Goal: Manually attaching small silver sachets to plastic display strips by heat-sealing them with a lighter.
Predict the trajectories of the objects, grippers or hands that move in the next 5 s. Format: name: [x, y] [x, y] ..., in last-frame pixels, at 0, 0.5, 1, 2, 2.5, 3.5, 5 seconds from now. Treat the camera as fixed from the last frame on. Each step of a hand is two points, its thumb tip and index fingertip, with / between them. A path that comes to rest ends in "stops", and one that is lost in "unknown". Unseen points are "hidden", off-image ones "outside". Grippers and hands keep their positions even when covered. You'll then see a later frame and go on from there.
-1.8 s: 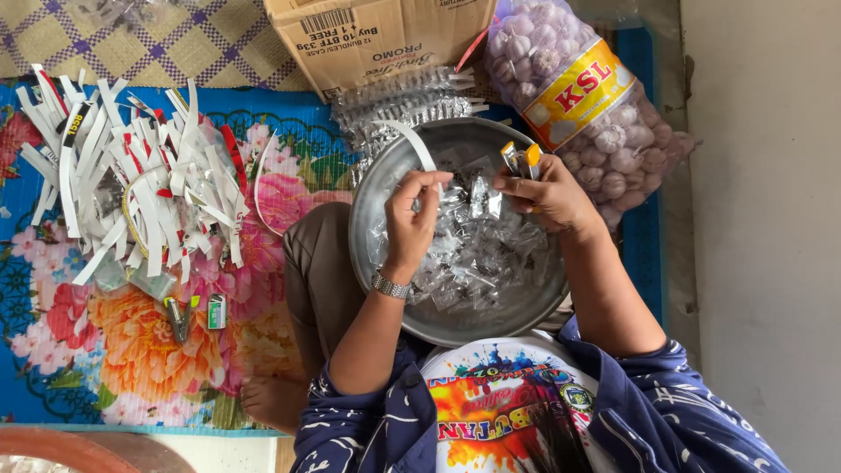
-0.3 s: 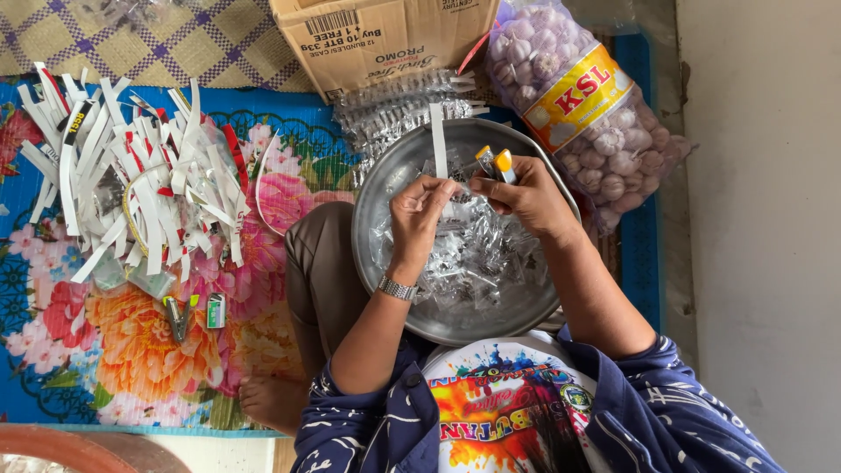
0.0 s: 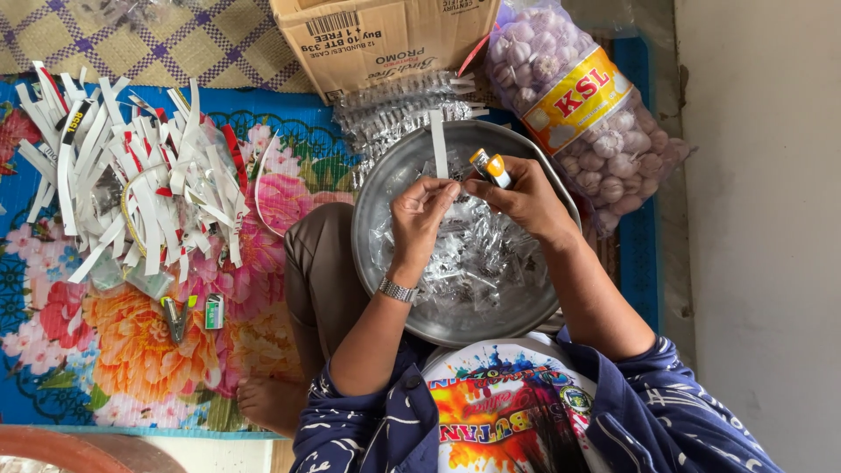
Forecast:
yellow and metal stapler: [490, 167] [489, 166] [484, 172] [492, 168] [496, 172] [518, 164] [507, 169]
long white display strip: [439, 150] [435, 148] [429, 138] [453, 139] [458, 142] [463, 151] [475, 142]
small silver sachet: [457, 196] [453, 195] [457, 194] [447, 194] [443, 173] [458, 188] [460, 185]
left hand: [458, 187]/[458, 184] [454, 183]/[452, 182] [453, 188]/[461, 174] [463, 190]/[432, 146] [448, 181]/[454, 184] [461, 194]/[455, 189] [472, 198]/[464, 189]
right hand: [465, 193]/[472, 186] [461, 189]/[469, 185] [459, 195]/[464, 190] [463, 183]/[469, 185] [463, 183]/[470, 191] [486, 180]/[493, 181] [471, 180]/[484, 194]

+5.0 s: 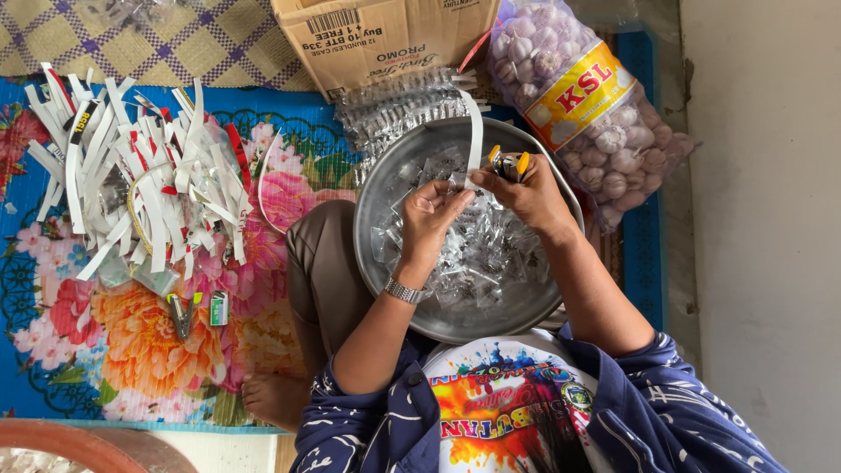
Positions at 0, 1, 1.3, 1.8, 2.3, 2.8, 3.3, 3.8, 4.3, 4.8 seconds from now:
yellow and metal stapler: [509, 164] [512, 164] [502, 169] [500, 183] [494, 191] [496, 193] [493, 194] [522, 157] [492, 176] [481, 166]
long white display strip: [476, 138] [471, 148] [468, 146] [470, 139] [475, 120] [476, 122] [472, 134] [385, 118] [431, 142] [444, 138]
left hand: [473, 194]/[465, 185] [471, 193]/[463, 188] [468, 192]/[460, 187] [474, 196]/[466, 190] [480, 199]/[474, 194] [480, 211]/[463, 169] [466, 206]/[464, 173] [408, 178]/[414, 173] [430, 184]/[435, 164] [439, 188]/[454, 181]
right hand: [472, 176]/[485, 190] [484, 187]/[493, 185] [492, 193]/[495, 190] [488, 211]/[484, 187] [475, 220]/[478, 190] [476, 219]/[479, 191] [473, 217]/[471, 195] [496, 188]/[499, 176] [495, 192]/[494, 180] [486, 180]/[488, 161]

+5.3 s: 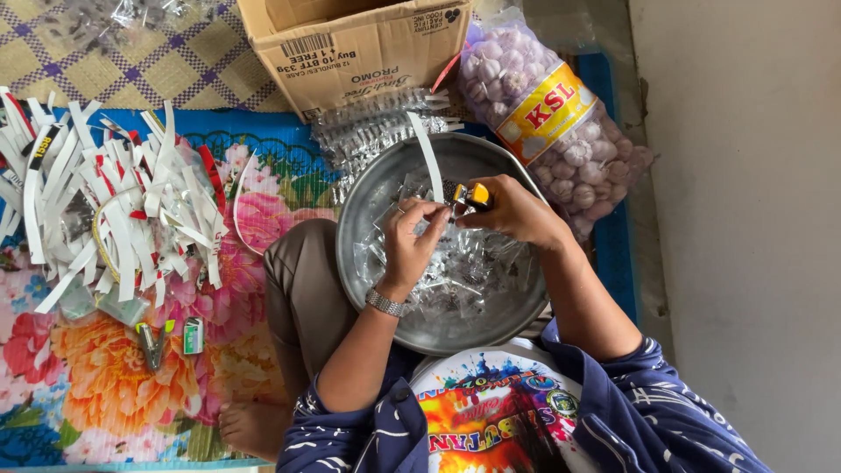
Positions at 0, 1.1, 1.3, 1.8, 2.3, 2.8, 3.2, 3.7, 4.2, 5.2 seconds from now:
yellow and metal stapler: [472, 196] [481, 185] [484, 184] [484, 186] [475, 190] [467, 194] [482, 184] [487, 185] stops
long white display strip: [431, 158] [419, 161] [419, 159] [415, 157] [413, 157] [435, 136] [448, 147] [447, 154] [449, 150] [441, 153]
small silver sachet: [447, 210] [444, 209] [445, 210] [444, 212] [441, 206] [434, 211] [432, 193] [433, 191] [441, 198] [445, 202]
left hand: [450, 211]/[449, 209] [442, 206]/[442, 209] [439, 207]/[441, 210] [440, 204]/[442, 206] [433, 199]/[431, 178] [435, 202]/[424, 176] [444, 207]/[442, 192] [439, 204]/[439, 204] [451, 209]/[442, 191] [452, 205]/[441, 189]
right hand: [456, 227]/[462, 215] [455, 204]/[464, 206] [455, 209]/[464, 203] [452, 201]/[460, 200] [447, 208]/[455, 210] [442, 209]/[451, 208] [449, 201]/[456, 200] [454, 204]/[462, 205] [457, 203]/[464, 201] [455, 200]/[464, 198]

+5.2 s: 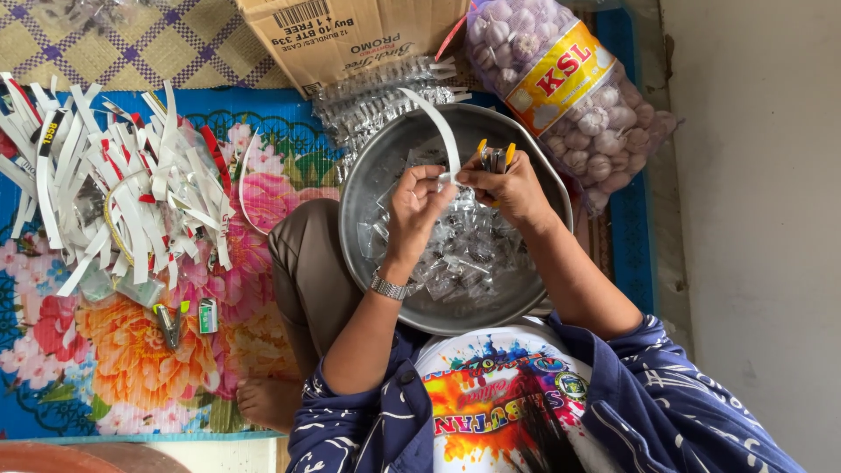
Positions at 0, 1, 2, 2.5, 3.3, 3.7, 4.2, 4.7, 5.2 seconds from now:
long white display strip: [443, 129] [446, 134] [433, 135] [435, 138] [441, 112] [453, 117] [453, 120] [457, 119] [450, 133]
left hand: [455, 185]/[444, 168] [465, 198]/[453, 174] [437, 182]/[448, 183] [442, 186]/[450, 188] [460, 192]/[455, 184] [466, 200]/[455, 182] [464, 195]/[455, 184] [451, 182]/[450, 182] [450, 185]/[446, 183]
right hand: [459, 179]/[469, 177] [462, 171]/[469, 167] [468, 170]/[474, 173] [461, 177]/[472, 179] [456, 175]/[467, 177] [460, 168]/[469, 173] [458, 169]/[467, 174] [459, 172]/[469, 176] [472, 189]/[482, 191]

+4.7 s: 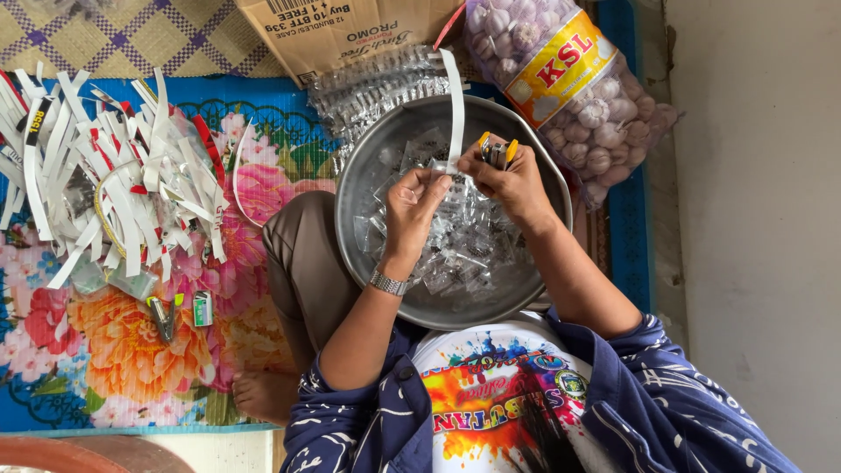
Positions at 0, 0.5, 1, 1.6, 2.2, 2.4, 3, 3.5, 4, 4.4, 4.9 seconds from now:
yellow and metal stapler: [497, 151] [483, 160] [482, 182] [476, 181] [459, 198] [457, 198] [470, 187] [490, 178] [449, 194] [442, 208] [439, 214]
long white display strip: [457, 110] [451, 125] [464, 115] [458, 98] [370, 119] [380, 117] [441, 123] [426, 114] stops
left hand: [450, 175]/[449, 175] [449, 179]/[446, 177] [459, 187]/[458, 183] [452, 187]/[446, 176] [386, 199]/[377, 184] [392, 196]/[384, 186] [461, 223]/[444, 174] [454, 190]/[432, 154] [448, 212]/[436, 184] [459, 226]/[440, 200] [458, 220]/[446, 207]
right hand: [459, 165]/[469, 170] [472, 182]/[482, 185] [461, 212]/[459, 187] [455, 208]/[473, 195] [451, 227]/[440, 200] [448, 227]/[439, 200] [463, 224]/[463, 188] [497, 147]/[478, 169] [459, 187]/[450, 186] [447, 204]/[439, 199] [446, 202]/[442, 206]

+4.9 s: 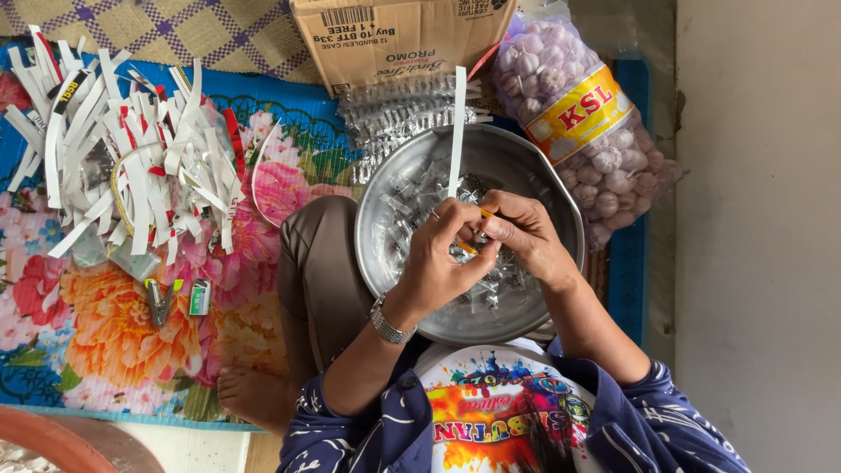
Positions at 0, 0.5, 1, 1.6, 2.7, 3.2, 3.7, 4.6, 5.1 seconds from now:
yellow and metal stapler: [476, 231] [473, 205] [470, 223] [472, 226] [479, 229] [467, 183] [452, 241] [478, 229] [473, 227]
left hand: [494, 240]/[487, 225] [479, 223]/[458, 188] [460, 220]/[441, 181] [454, 203]/[458, 201] [484, 248]/[486, 197] [472, 223]/[467, 204] [163, 267]/[149, 272] [170, 285]/[181, 297] [131, 293]/[136, 288]
right hand: [484, 221]/[476, 224] [483, 199]/[471, 200] [466, 241]/[467, 205] [474, 230]/[474, 215] [535, 203]/[544, 182] [461, 233]/[470, 186] [458, 241]/[453, 242] [474, 231]/[472, 231] [471, 232]/[467, 230]

